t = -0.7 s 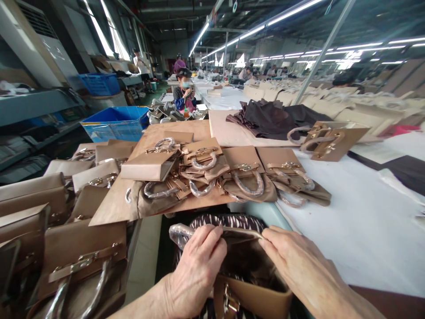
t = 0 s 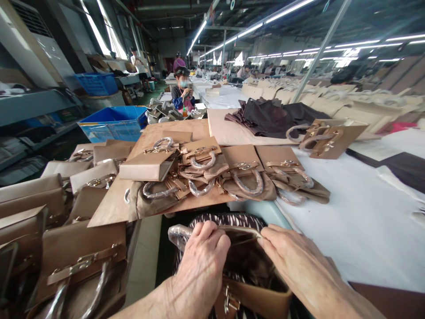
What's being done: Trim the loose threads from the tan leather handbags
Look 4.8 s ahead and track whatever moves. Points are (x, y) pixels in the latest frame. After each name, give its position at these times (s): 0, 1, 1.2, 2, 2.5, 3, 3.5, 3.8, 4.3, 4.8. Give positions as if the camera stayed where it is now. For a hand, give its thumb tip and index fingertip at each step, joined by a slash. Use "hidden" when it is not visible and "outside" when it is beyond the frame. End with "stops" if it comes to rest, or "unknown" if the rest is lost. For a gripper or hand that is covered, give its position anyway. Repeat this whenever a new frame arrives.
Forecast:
tan leather handbag with olive fabric top: (247, 279) (245, 278) (245, 277) (248, 274) (249, 275) (249, 277) (241, 290) (236, 301) (238, 305) (237, 306)
left hand: (221, 248)/(226, 259) (224, 235)/(229, 243) (227, 232)/(227, 243) (223, 224)/(226, 233) (224, 223)/(226, 232) (229, 230)/(233, 234) (224, 246)/(230, 256) (217, 255)/(222, 266) (218, 259)/(222, 270) (214, 263)/(219, 273)
right hand: (263, 237)/(266, 253) (268, 239)/(268, 254) (266, 239)/(269, 255) (264, 238)/(270, 257) (263, 240)/(270, 259) (265, 242)/(273, 262) (264, 248)/(272, 261) (255, 260)/(242, 258) (249, 264)/(247, 271) (242, 263)/(243, 272)

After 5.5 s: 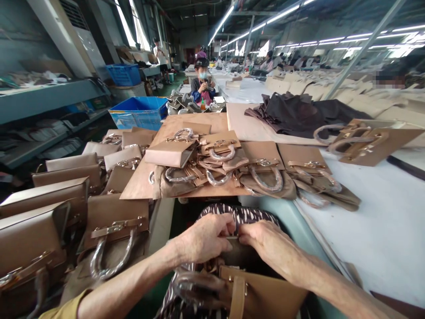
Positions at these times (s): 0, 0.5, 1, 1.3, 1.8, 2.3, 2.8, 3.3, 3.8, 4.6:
tan leather handbag with olive fabric top: (246, 279) (245, 279) (246, 284) (245, 283) (244, 282) (241, 283) (240, 284) (243, 284) (244, 287) (254, 291)
left hand: (227, 248)/(232, 238) (211, 240)/(214, 245) (210, 242)/(207, 253) (211, 239)/(209, 249) (213, 240)/(213, 249) unknown

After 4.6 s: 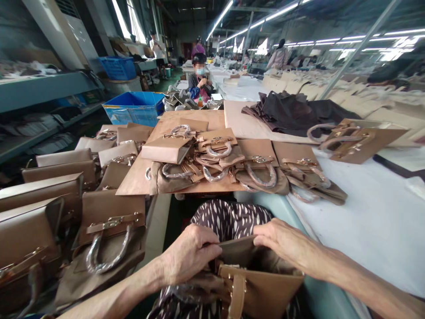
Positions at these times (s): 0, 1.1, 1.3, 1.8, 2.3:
tan leather handbag with olive fabric top: (247, 278) (242, 263) (244, 264) (234, 264) (228, 259)
left hand: (217, 248)/(211, 263) (215, 239)/(212, 247) (216, 242)/(213, 249) (229, 229)/(231, 224) (225, 214)/(228, 214)
right hand: (256, 236)/(267, 253) (246, 217)/(245, 226) (256, 225)/(254, 232) (244, 219)/(241, 227) (246, 223)/(241, 215)

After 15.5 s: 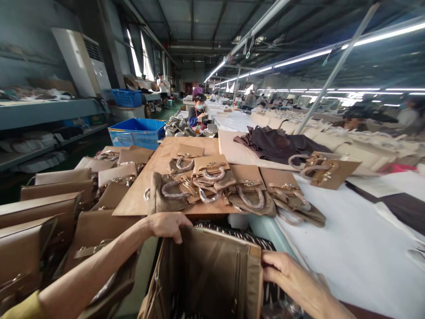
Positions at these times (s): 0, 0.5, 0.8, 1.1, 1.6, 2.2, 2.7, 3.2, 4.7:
tan leather handbag with olive fabric top: (207, 275) (214, 276) (216, 278) (214, 281) (215, 282) (214, 281) (213, 278) (212, 274) (212, 275)
right hand: (261, 269)/(254, 281) (267, 280)/(255, 271) (259, 290)/(252, 273) (253, 275)/(251, 282) (251, 259)/(250, 271) (240, 257)/(239, 264) (237, 255)/(242, 266) unknown

